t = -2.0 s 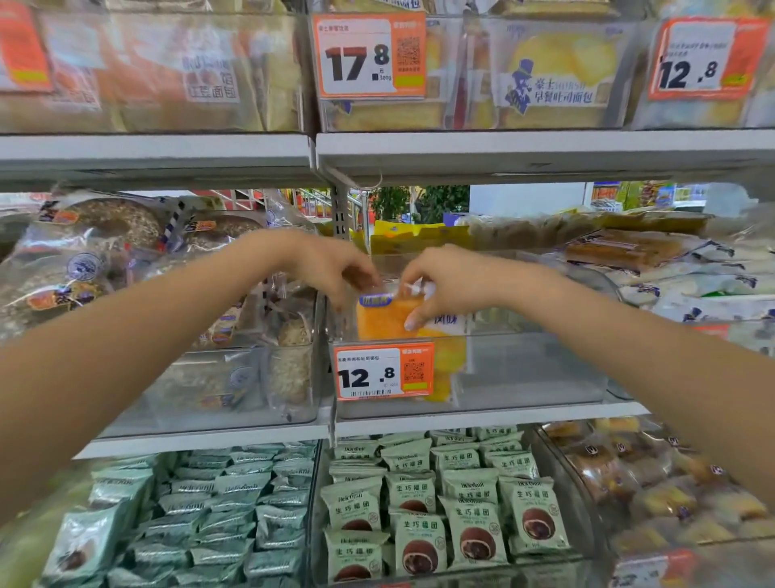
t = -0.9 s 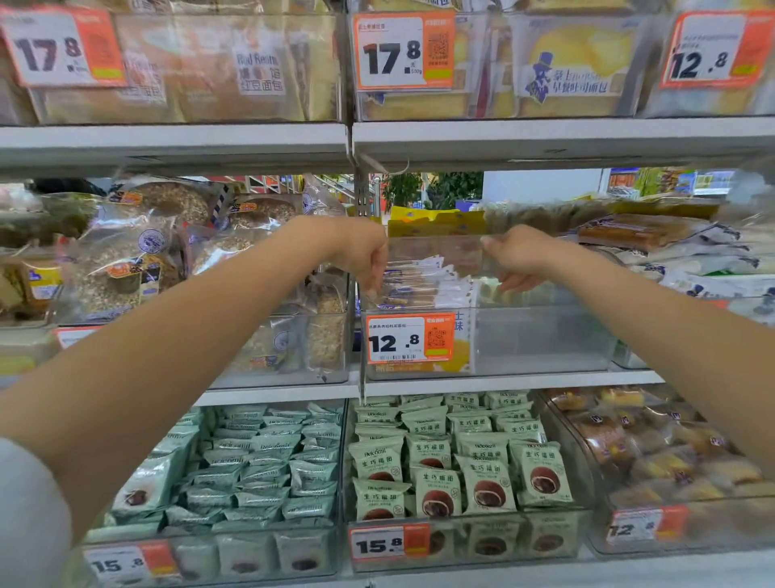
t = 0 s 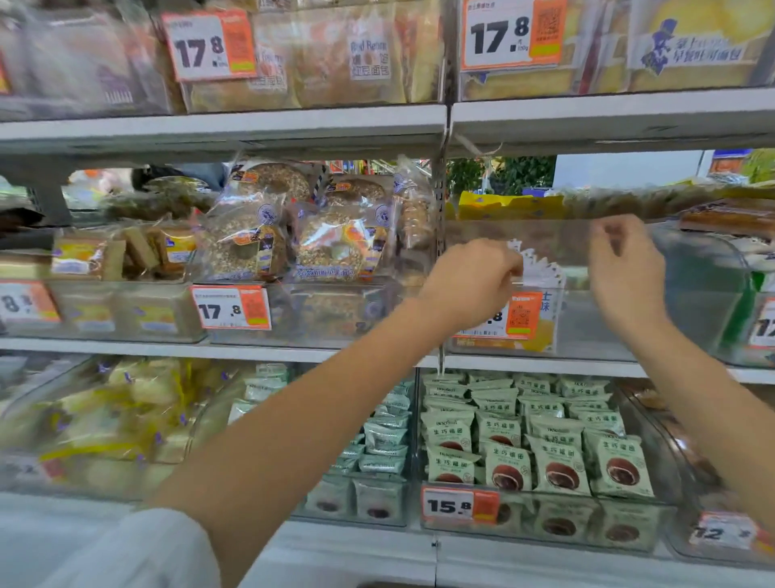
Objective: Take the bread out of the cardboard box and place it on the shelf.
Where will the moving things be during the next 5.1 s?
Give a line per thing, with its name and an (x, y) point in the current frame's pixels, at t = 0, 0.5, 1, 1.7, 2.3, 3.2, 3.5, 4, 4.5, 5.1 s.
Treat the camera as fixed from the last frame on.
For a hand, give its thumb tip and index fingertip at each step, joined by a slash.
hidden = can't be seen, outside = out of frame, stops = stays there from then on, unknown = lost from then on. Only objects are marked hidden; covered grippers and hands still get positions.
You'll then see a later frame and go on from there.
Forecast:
orange and yellow bread packet: hidden outside outside outside (649, 172) (553, 270) stops
left hand: (499, 273)/(509, 270) outside outside outside (541, 259)/(520, 264) (524, 265)/(510, 274) (521, 267)/(508, 282) (509, 476)/(532, 470) outside outside
right hand: (599, 225)/(592, 225) outside outside outside (658, 191)/(659, 149) (546, 264)/(547, 231) (546, 241)/(549, 225) (583, 575)/(569, 563) outside outside

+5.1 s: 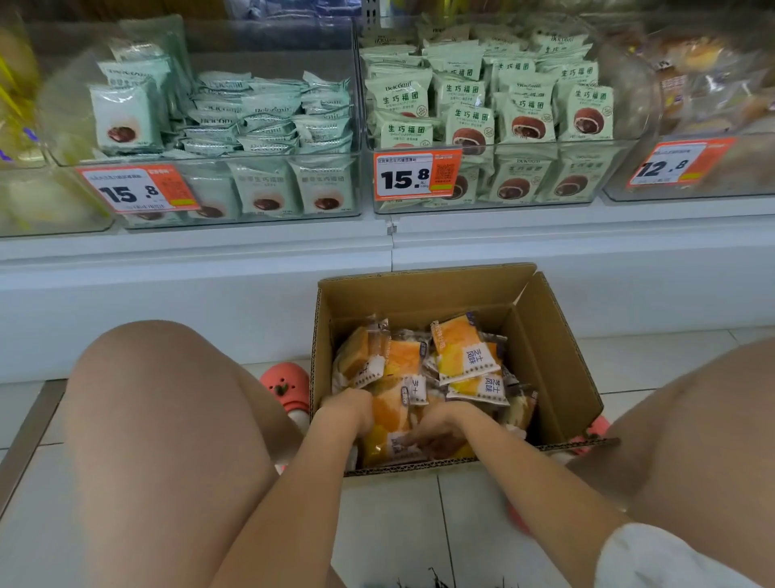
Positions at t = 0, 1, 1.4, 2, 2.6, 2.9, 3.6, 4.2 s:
orange and yellow bread packet: (390, 424) (432, 322) outside outside outside outside outside outside
left hand: (360, 417)/(363, 416) (426, 267)/(432, 280) outside outside outside outside outside (415, 336)/(423, 308)
right hand: (397, 442)/(414, 436) (434, 332)/(432, 295) outside outside outside outside outside (482, 352)/(479, 324)

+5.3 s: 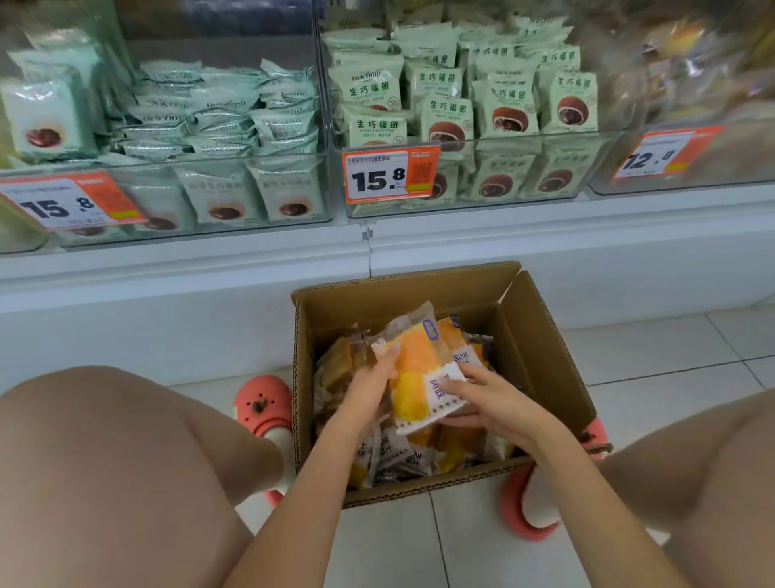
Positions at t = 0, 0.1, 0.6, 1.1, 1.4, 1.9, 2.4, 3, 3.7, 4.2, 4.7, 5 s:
orange and yellow bread packet: (418, 370) (420, 358) outside outside outside outside outside outside stops
orange and yellow bread packet: (458, 344) (458, 344) (458, 344) (458, 344) (458, 344) (458, 344) (458, 344) (458, 344) (458, 344) (458, 344) (409, 378) (409, 350)
left hand: (403, 344)/(403, 364) (423, 333)/(419, 338) outside outside outside outside outside (453, 244)/(467, 218) (370, 444)/(372, 419) (390, 440)/(391, 428) (387, 360)/(416, 393) (413, 354)/(404, 337)
right hand: (434, 383)/(427, 373) (438, 382)/(432, 364) outside outside outside outside outside (552, 197)/(538, 187) (473, 395)/(477, 386) (466, 411)/(469, 426) (432, 398)/(439, 410) (459, 373)/(459, 370)

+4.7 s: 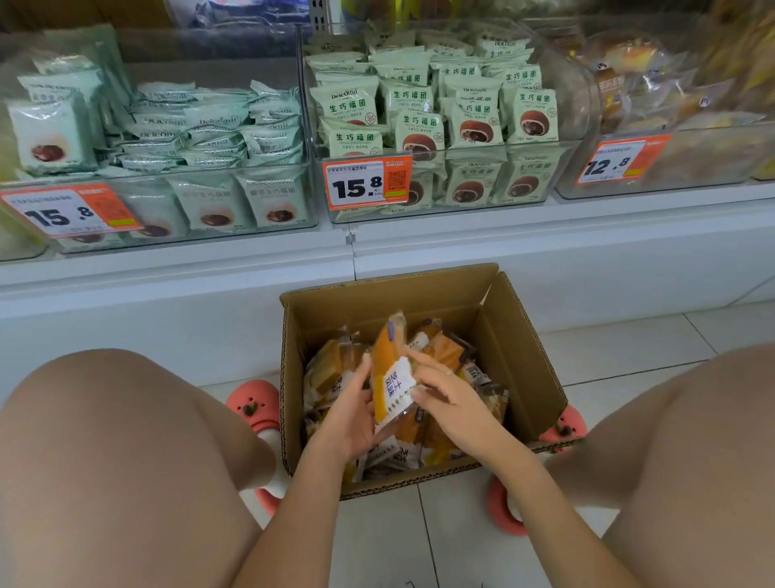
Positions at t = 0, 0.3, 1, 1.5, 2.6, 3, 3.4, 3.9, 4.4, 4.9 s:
orange and yellow bread packet: (391, 373) (388, 345) outside outside outside outside stops
orange and yellow bread packet: (406, 430) (406, 430) (406, 430) (406, 430) (406, 430) (406, 430) (406, 430) (406, 430) (398, 422) (413, 369)
left hand: (370, 357)/(399, 389) (393, 349)/(386, 335) outside outside outside outside (418, 135)/(443, 101) (360, 402)/(362, 372) (363, 408)/(361, 387) (422, 375)/(408, 356)
right hand: (412, 390)/(419, 402) (435, 364)/(436, 362) outside outside outside outside (529, 183)/(506, 177) (421, 427)/(431, 388) (416, 401)/(421, 399) (449, 325)/(456, 338)

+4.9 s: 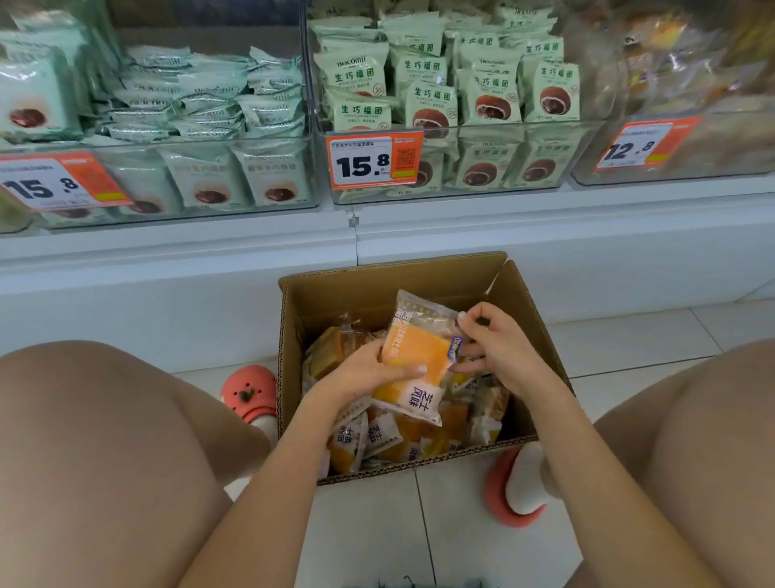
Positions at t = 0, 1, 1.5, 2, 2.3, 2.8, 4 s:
orange and yellow bread packet: (415, 359) (456, 179) outside outside outside outside outside
left hand: (426, 367)/(411, 346) (449, 170)/(453, 164) outside outside outside outside (365, 345)/(370, 339)
right hand: (455, 316)/(462, 329) (486, 186)/(490, 154) outside outside outside outside (421, 347)/(417, 332)

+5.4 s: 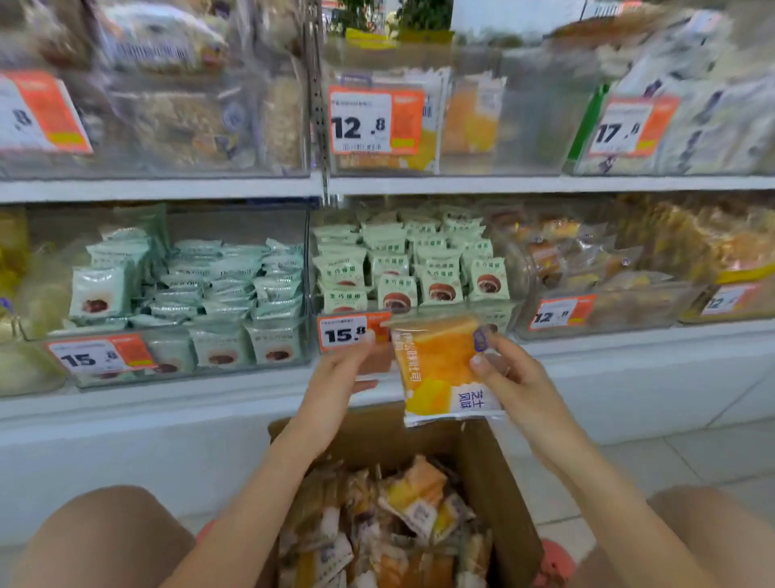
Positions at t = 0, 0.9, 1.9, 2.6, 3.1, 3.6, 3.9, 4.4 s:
orange and yellow bread packet: (442, 369) (476, 106) hidden hidden hidden (471, 118) (471, 118) hidden
orange and yellow bread packet: hidden hidden (386, 532) (358, 528) (374, 489) (556, 47) (518, 31) (481, 118)
left hand: (382, 332)/(396, 346) (405, 64)/(390, 91) (323, 504)/(331, 482) (312, 511)/(317, 506) (358, 455)/(344, 443) (365, 98)/(362, 95) (395, 63)/(380, 86) (393, 63)/(380, 81)
right hand: (469, 357)/(461, 339) (448, 111)/(456, 79) (393, 538)/(391, 508) (373, 503)/(376, 512) (390, 469)/(386, 460) (539, 76)/(576, 33) (511, 38)/outside (477, 107)/(467, 94)

